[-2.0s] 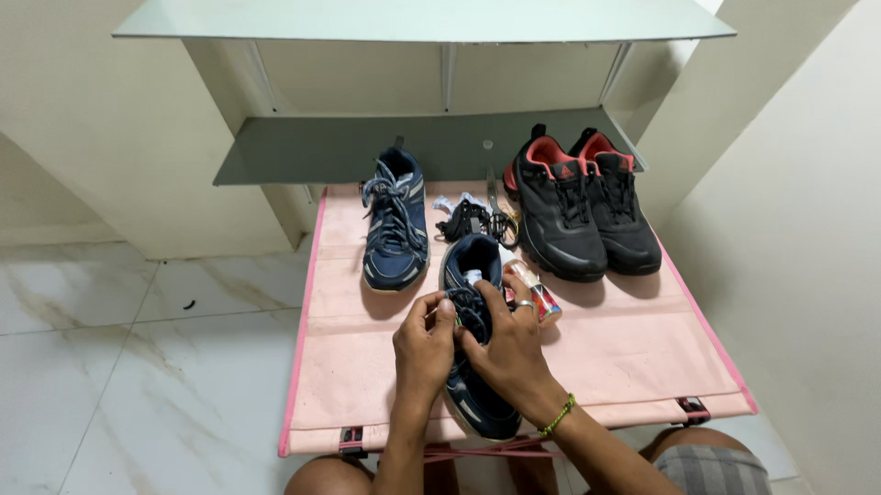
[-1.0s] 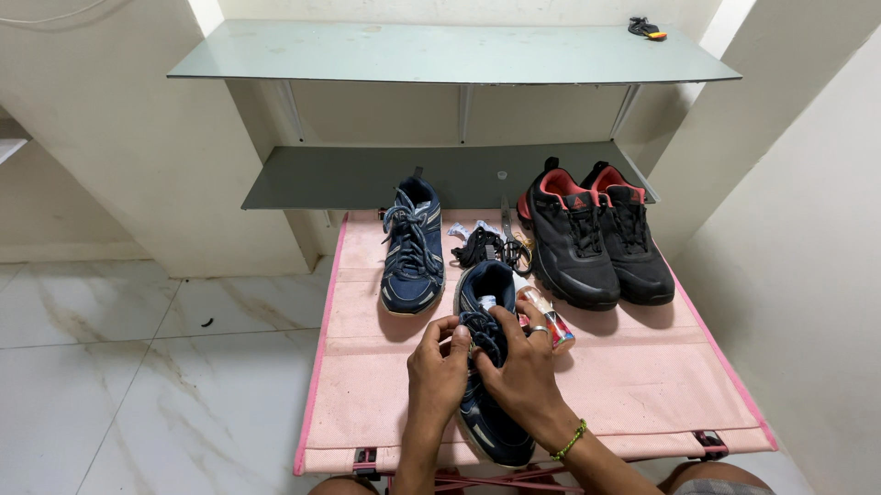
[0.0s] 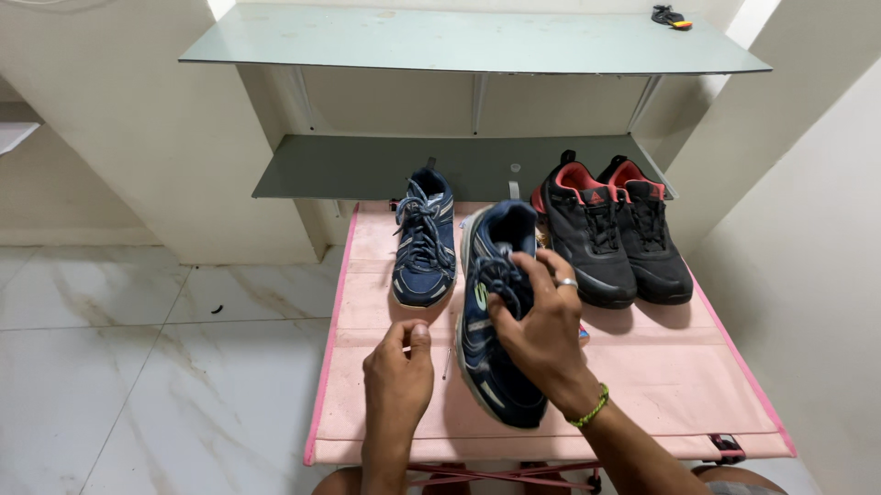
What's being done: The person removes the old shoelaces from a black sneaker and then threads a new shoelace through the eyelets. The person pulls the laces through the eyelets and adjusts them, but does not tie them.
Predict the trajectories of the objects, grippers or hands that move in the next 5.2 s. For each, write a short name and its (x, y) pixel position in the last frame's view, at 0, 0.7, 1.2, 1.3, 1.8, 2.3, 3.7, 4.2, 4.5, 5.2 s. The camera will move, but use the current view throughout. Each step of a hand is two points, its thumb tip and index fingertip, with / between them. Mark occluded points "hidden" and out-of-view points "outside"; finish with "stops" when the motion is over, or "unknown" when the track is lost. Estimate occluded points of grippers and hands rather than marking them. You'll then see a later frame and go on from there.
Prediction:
navy blue sneaker: (501, 313) (360, 231) (349, 232) (358, 236) (366, 244) (367, 247) (390, 245) (400, 247) stops
navy blue sneaker: (424, 239) (424, 239) (424, 239) (424, 239) (424, 239) (424, 240) (458, 238) stops
left hand: (420, 328)/(427, 329) (377, 350)/(380, 358) (376, 347)/(379, 355) (376, 347)/(379, 354) (384, 344)/(375, 342) (389, 344)/(381, 348) (404, 346)/(387, 327) (417, 344)/(396, 325) (426, 342)/(406, 326) (432, 344)/(409, 323)
right hand: (496, 296)/(513, 258) (346, 218)/(350, 182) (339, 220)/(347, 189) (350, 226)/(352, 204) (354, 204)/(370, 196) (405, 222)/(423, 197) (385, 231)/(383, 211) (438, 248)/(444, 229) (571, 215)/(586, 189) (553, 217)/(577, 195)

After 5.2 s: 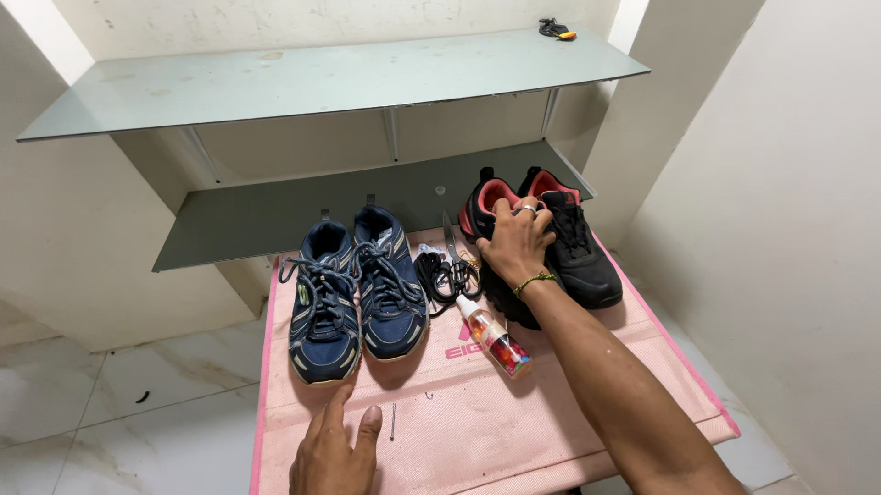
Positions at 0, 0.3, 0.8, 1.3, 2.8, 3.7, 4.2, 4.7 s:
black sneaker with red lining: (505, 253) (513, 246) (493, 350) (484, 386) (470, 390) (477, 392) stops
small spray bottle with colorful label: (494, 337) (494, 337) hidden hidden (510, 342) (464, 256) stops
left hand: (373, 406)/(347, 385) (367, 406)/(343, 383) (433, 411)/(410, 369) (493, 446)/(453, 376) (501, 420)/(414, 361) (510, 416)/(428, 362) (516, 415)/(431, 362) (513, 406)/(434, 362)
right hand: (481, 241)/(499, 216) (496, 231)/(505, 209) (466, 310)/(487, 284) (455, 360)/(466, 331) (509, 353)/(505, 319) (467, 271)/(480, 266) (473, 264)/(482, 263) (481, 250)/(484, 248)

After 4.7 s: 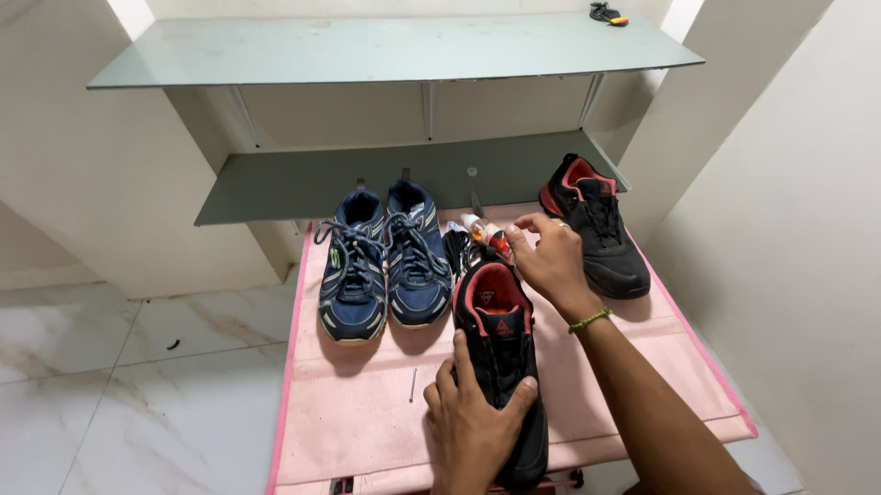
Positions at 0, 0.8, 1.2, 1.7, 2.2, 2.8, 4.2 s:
left hand: (530, 380)/(457, 332) (461, 358)/(463, 333) (495, 379)/(482, 326) (446, 353)/(468, 336) (493, 361)/(481, 319) (490, 362)/(486, 321) (491, 359)/(474, 323)
right hand: (511, 229)/(514, 227) (513, 338)/(521, 294) (506, 372)/(520, 327) (502, 347)/(506, 305) (513, 339)/(512, 324) (509, 357)/(512, 324) (527, 338)/(535, 326)

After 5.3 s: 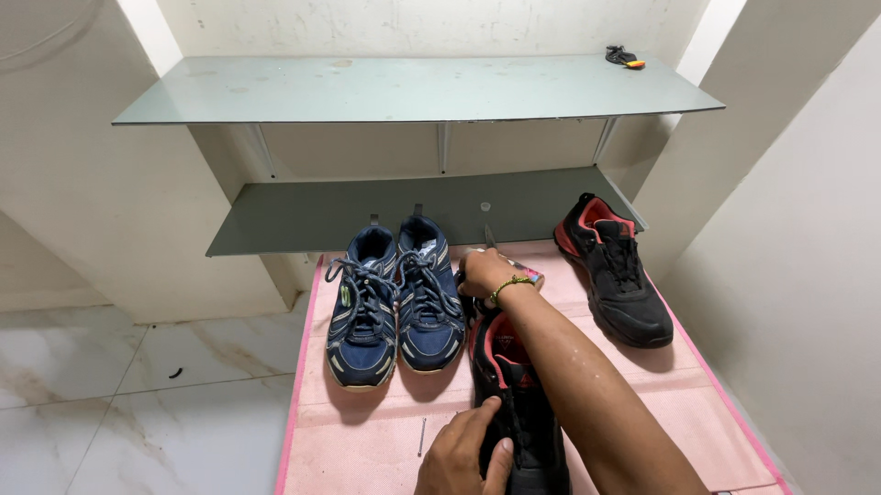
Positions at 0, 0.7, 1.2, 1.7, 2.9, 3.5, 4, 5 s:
black sneaker with red lining: (520, 406) (525, 432) stops
black shoelace: (468, 286) (484, 303) (492, 321) (489, 327) (496, 330) (495, 330) (495, 336) (490, 338)
left hand: (507, 444)/(497, 396) (497, 403)/(489, 369) (517, 409)/(516, 396) (525, 419)/(515, 398) (527, 426)/(523, 412) (514, 412)/(513, 400) (526, 418)/(514, 393) (529, 435)/(523, 415)
right hand: (462, 291)/(465, 280) (505, 305)/(507, 302) (516, 396)/(508, 385) (555, 383)/(544, 360) (541, 425)/(535, 407) (563, 389)/(556, 384) (530, 426)/(522, 413) (527, 442)/(521, 437)

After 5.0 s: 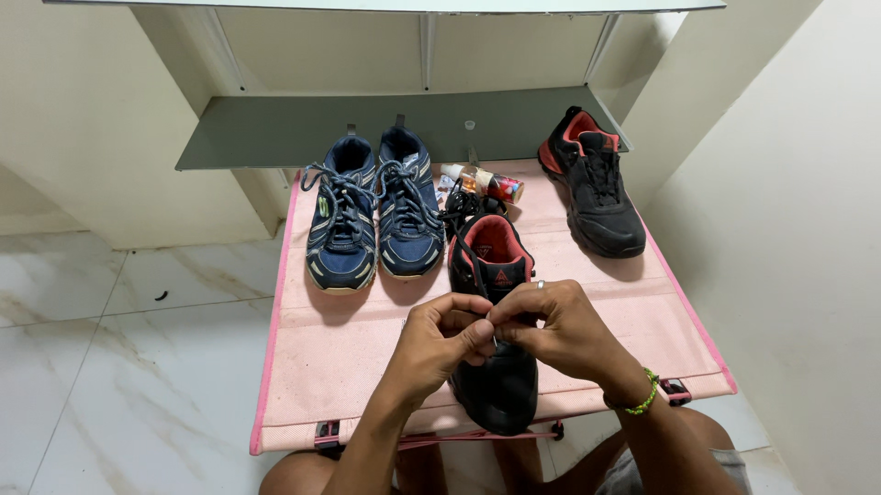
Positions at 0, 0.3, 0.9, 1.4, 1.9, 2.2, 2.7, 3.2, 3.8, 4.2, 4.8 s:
left hand: (495, 322)/(491, 308) (486, 331)/(476, 305) (486, 328)/(475, 313) (489, 329)/(487, 316) (483, 327)/(490, 322) (485, 332)/(486, 326) (473, 342)/(490, 332) (471, 333)/(485, 339) (465, 344)/(477, 332) (469, 338)/(474, 328) (473, 340)/(472, 330)
right hand: (493, 328)/(487, 322) (500, 321)/(489, 313) (504, 336)/(501, 333) (502, 334)/(499, 333) (490, 324)/(480, 304) (499, 328)/(488, 322) (505, 326)/(499, 324) (507, 323)/(500, 322) (521, 327)/(518, 342) (491, 317)/(484, 334) (503, 322)/(505, 337)

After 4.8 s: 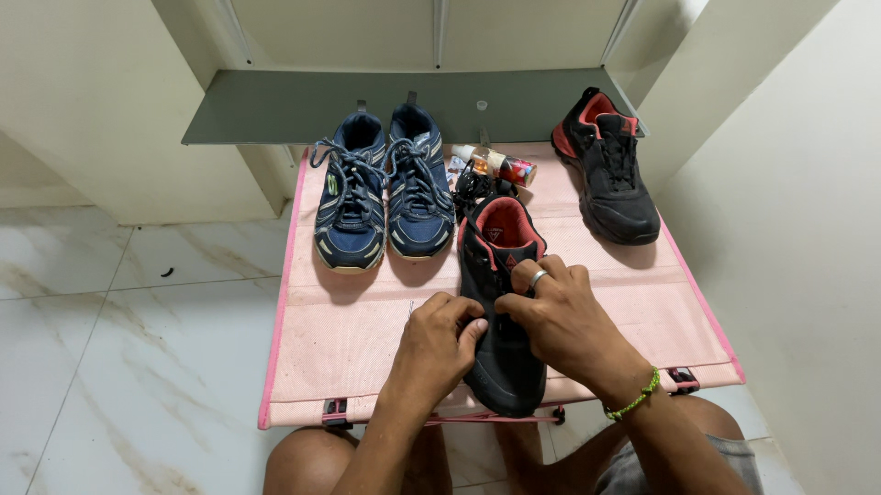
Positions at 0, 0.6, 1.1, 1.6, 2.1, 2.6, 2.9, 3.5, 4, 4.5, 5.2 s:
left hand: (483, 322)/(482, 312) (483, 321)/(483, 316) (481, 323)/(480, 316) (478, 323)/(480, 316) (496, 321)/(495, 314) (493, 323)/(492, 316) (497, 320)/(490, 320) (494, 326)/(500, 313) (496, 323)/(504, 316) (491, 329)/(511, 308) (491, 325)/(488, 324)
right hand: (514, 305)/(516, 320) (506, 312)/(502, 325) (506, 314)/(506, 327) (498, 315)/(500, 328) (517, 342)/(516, 339) (513, 336)/(514, 338) (503, 333)/(511, 337) (501, 335)/(511, 342) (524, 329)/(518, 329) (512, 338)/(513, 330) (515, 313)/(501, 312)

